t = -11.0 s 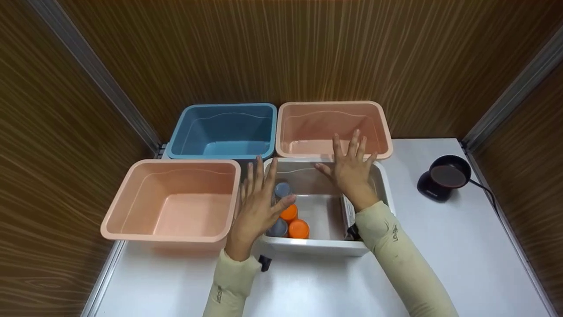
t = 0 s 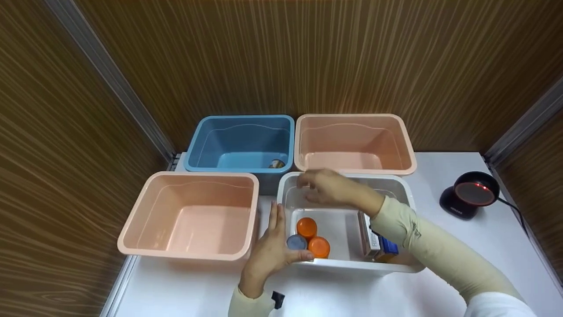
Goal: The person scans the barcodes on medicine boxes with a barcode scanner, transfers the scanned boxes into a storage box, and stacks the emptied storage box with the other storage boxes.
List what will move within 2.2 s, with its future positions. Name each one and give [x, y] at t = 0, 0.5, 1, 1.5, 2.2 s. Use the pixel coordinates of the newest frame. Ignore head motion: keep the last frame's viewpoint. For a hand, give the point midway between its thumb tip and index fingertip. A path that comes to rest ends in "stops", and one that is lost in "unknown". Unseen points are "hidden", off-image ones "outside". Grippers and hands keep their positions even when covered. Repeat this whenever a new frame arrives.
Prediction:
orange medicine bottle: [306, 227] [304, 227] [310, 225] [325, 229] [321, 201]
right hand: [305, 191] [303, 226] [311, 225] [329, 223] [335, 199]

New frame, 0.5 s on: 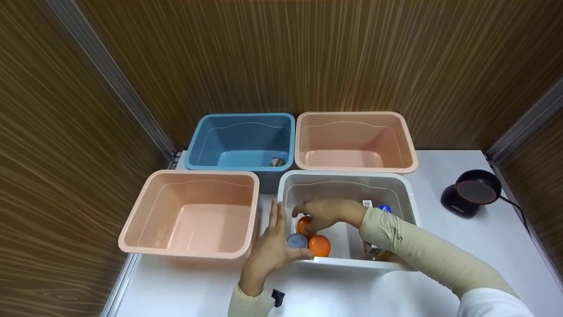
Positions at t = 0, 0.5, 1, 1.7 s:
orange medicine bottle: [304, 225] [311, 224] [326, 227] [321, 199]
right hand: [303, 224] [312, 223] [329, 221] [335, 197]

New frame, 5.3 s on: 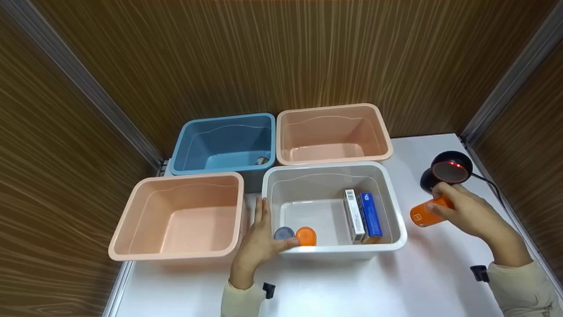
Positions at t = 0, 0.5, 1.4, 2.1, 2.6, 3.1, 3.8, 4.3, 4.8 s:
orange medicine bottle: [430, 212] [435, 205] [443, 205] [446, 203] [446, 204] [445, 211] [444, 205] [443, 208] [438, 210]
right hand: [433, 202] [437, 193] [446, 194] [454, 194] [455, 198] [448, 196] [450, 192] [443, 198] [441, 200]

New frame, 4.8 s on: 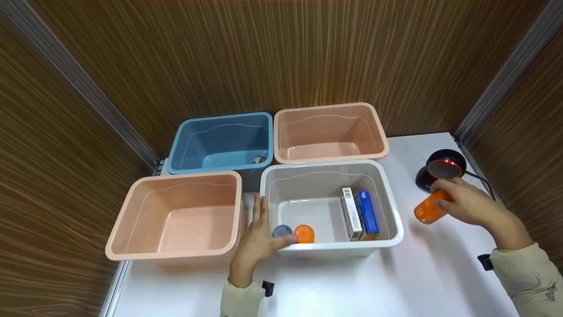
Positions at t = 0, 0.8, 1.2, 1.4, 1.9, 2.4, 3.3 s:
orange medicine bottle: [434, 207] [426, 220] [426, 220] [427, 221] [430, 211] [434, 191] [420, 140]
right hand: [437, 197] [428, 208] [430, 207] [429, 206] [432, 201] [443, 185] [425, 126]

